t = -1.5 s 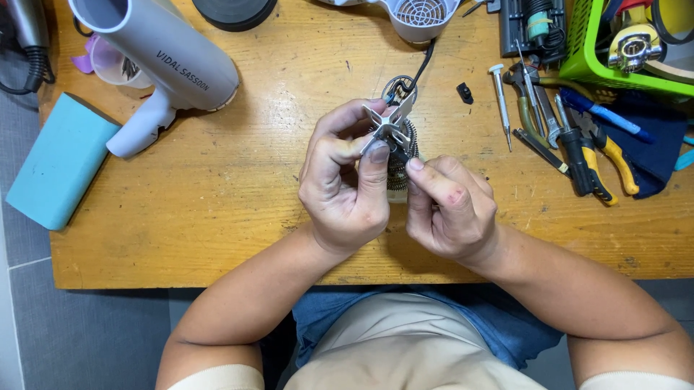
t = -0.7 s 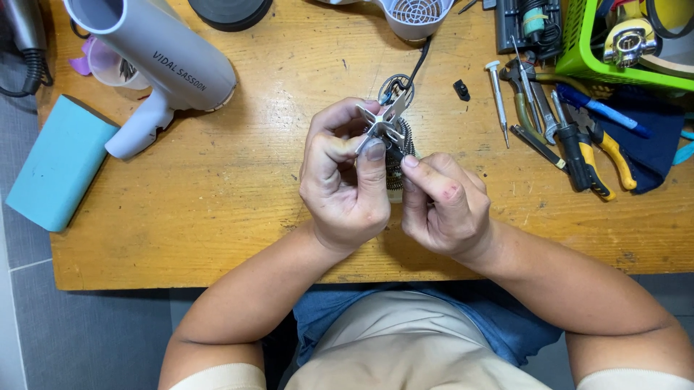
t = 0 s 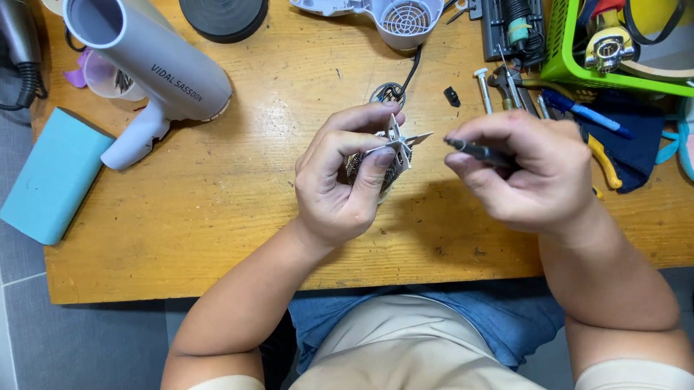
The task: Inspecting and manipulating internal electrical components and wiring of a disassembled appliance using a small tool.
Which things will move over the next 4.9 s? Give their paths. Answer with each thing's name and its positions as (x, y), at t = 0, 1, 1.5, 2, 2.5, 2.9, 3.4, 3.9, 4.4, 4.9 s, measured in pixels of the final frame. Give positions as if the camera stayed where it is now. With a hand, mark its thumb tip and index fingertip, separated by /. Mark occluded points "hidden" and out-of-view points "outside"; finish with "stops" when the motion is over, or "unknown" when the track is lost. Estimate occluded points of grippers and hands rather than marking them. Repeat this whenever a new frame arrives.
hair dryer heating coil assembly: (382, 160) (393, 165) (389, 188) (389, 167) (319, 115) (282, 112) stops
dark gray precision screwdriver: (490, 156) (465, 142) (462, 178) (527, 132) (467, 99) (457, 103) (457, 119) (450, 132) stops
small cross-shaped metal clip: (399, 143) (417, 150) (425, 137) (432, 125) (438, 116) (427, 123) (423, 150) stops
left hand: (384, 151)/(387, 148) (399, 163)/(399, 152) (421, 186)/(423, 171) (410, 166)/(400, 167) (275, 63)/(278, 61) (234, 47)/(218, 49) (432, 157)/(427, 131) (421, 154)/(421, 145) (421, 156)/(418, 149) (422, 150)/(423, 143)
right hand: (448, 158)/(458, 140) (431, 148)/(430, 144) (445, 194)/(427, 170) (473, 121)/(495, 130) (447, 112)/(442, 103) (438, 118)/(434, 109) (432, 146)/(435, 126) (431, 145)/(428, 138) (431, 152)/(437, 147) (433, 144)/(435, 139)

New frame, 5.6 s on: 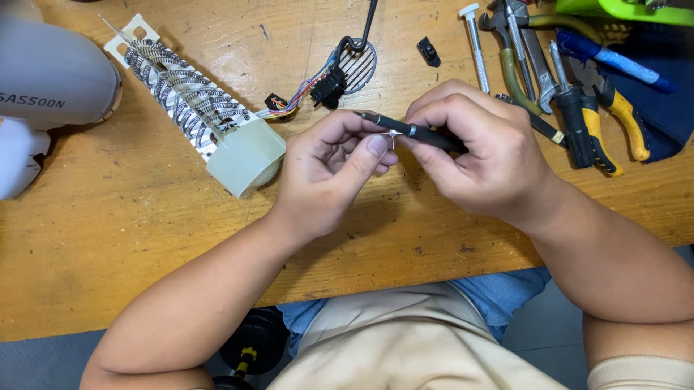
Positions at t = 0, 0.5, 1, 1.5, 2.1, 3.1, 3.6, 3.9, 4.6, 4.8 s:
dark gray precision screwdriver: (424, 134) (421, 144) (420, 133) (417, 138) (434, 99) (418, 120) (410, 116) (407, 125) (419, 113) (425, 103)
left hand: (382, 143)/(383, 135) (382, 153)/(386, 149) (381, 141)/(387, 140) (383, 146)/(392, 138) (294, 287)/(254, 262) (331, 351)/(332, 306) outside outside outside (385, 323)/(401, 312)
right hand: (406, 135)/(414, 126) (409, 137)/(408, 136) (396, 145)/(400, 113) (399, 141)/(404, 116) (416, 107)/(412, 82) (398, 137)/(384, 116) (395, 133)/(385, 114) (394, 140)/(385, 124) (406, 127)/(402, 107) (416, 118)/(416, 99)

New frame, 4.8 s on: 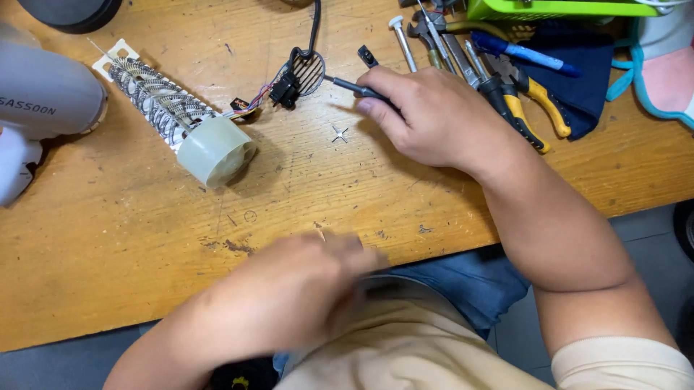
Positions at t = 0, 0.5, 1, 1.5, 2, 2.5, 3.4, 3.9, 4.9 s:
dark gray precision screwdriver: (371, 95) (384, 86) (387, 103) (383, 113) (379, 113) (383, 111) (377, 120) (373, 119) (378, 115)
small cross-shaped metal clip: (339, 134) (345, 141) (333, 110) (327, 109) (329, 106) (325, 108) (325, 106) stops
left hand: (351, 295)/(366, 283) (341, 143)/(337, 135) (320, 115)/(332, 97) (314, 114)/(333, 94) stops
right hand: (363, 107)/(364, 94) (379, 99)/(379, 82) (379, 113)/(375, 88) (397, 112)/(384, 106) (392, 111)/(381, 104) (393, 111)/(387, 104) (385, 118)/(375, 109) (382, 115)/(373, 108) (391, 114)/(381, 107)

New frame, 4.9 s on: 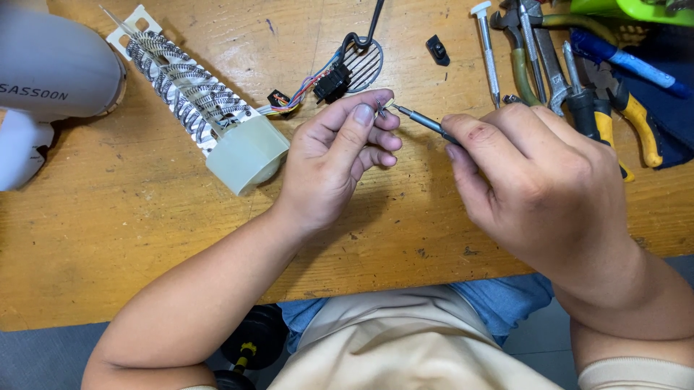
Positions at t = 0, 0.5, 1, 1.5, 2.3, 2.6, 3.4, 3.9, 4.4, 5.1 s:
small cross-shaped metal clip: (383, 108) (386, 118) (382, 123) (381, 124) (381, 124) (382, 122) (382, 125) (383, 119) stops
left hand: (365, 117)/(388, 96) (393, 140)/(394, 107) (388, 138)/(391, 114) (391, 140)/(390, 116) (390, 139)/(390, 113) (389, 136)/(391, 118) (390, 139)/(391, 118) (383, 133)/(386, 113) (378, 126)/(385, 107) (383, 130)/(387, 106)
right hand: (462, 134)/(452, 125) (458, 140)/(458, 136) (449, 139)/(454, 140) (449, 123)/(475, 166) (453, 119)/(466, 158) (445, 134)/(449, 137) (450, 117)/(466, 157) (439, 139)/(451, 136) (449, 136)/(460, 139) (442, 136)/(451, 134)

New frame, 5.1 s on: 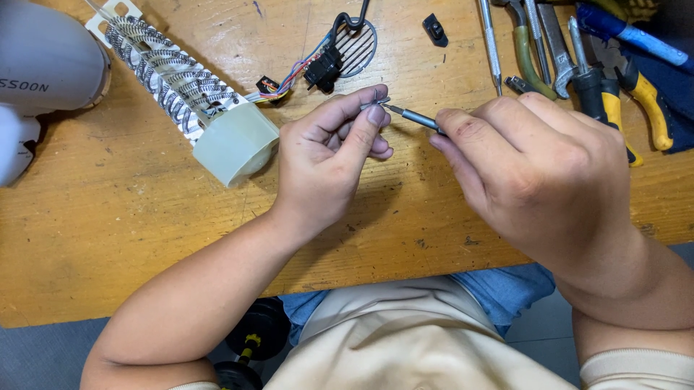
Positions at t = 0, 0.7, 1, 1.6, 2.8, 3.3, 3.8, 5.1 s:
dark gray precision screwdriver: (436, 125) (435, 123) (432, 124) (426, 129) (469, 110) (446, 129) (354, 375) (499, 165)
small cross-shaped metal clip: (377, 103) (379, 104) (380, 105) (378, 111) (386, 117) (387, 107) (397, 110) (388, 110)
left hand: (377, 117)/(381, 91) (382, 121)/(383, 90) (383, 124)/(386, 94) (384, 127)/(387, 102) (382, 124)/(397, 109) (386, 117)/(382, 83) (396, 124)/(392, 103) (387, 120)/(394, 99)
right hand: (438, 122)/(448, 120) (442, 115)/(451, 122) (438, 116)/(453, 134) (436, 125)/(446, 141) (461, 110)/(480, 103) (489, 172)/(438, 163) outside (440, 160)/(446, 125)

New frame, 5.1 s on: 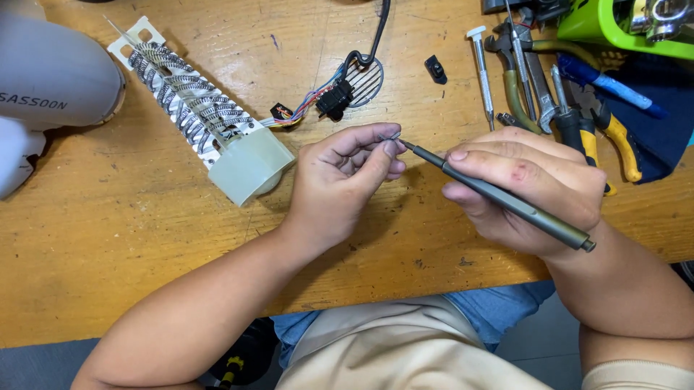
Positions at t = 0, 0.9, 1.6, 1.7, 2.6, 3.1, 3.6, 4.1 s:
dark gray precision screwdriver: (499, 196) (469, 210) (467, 211) (465, 210) (473, 214) (536, 198) (500, 203) (497, 198)
right hand: (446, 189)/(451, 158) (424, 196)/(446, 176) (425, 191)/(445, 182) (425, 191)/(442, 183) (429, 193)/(443, 185) (477, 184)/(482, 165) (449, 193)/(456, 168) (445, 186)/(453, 163)

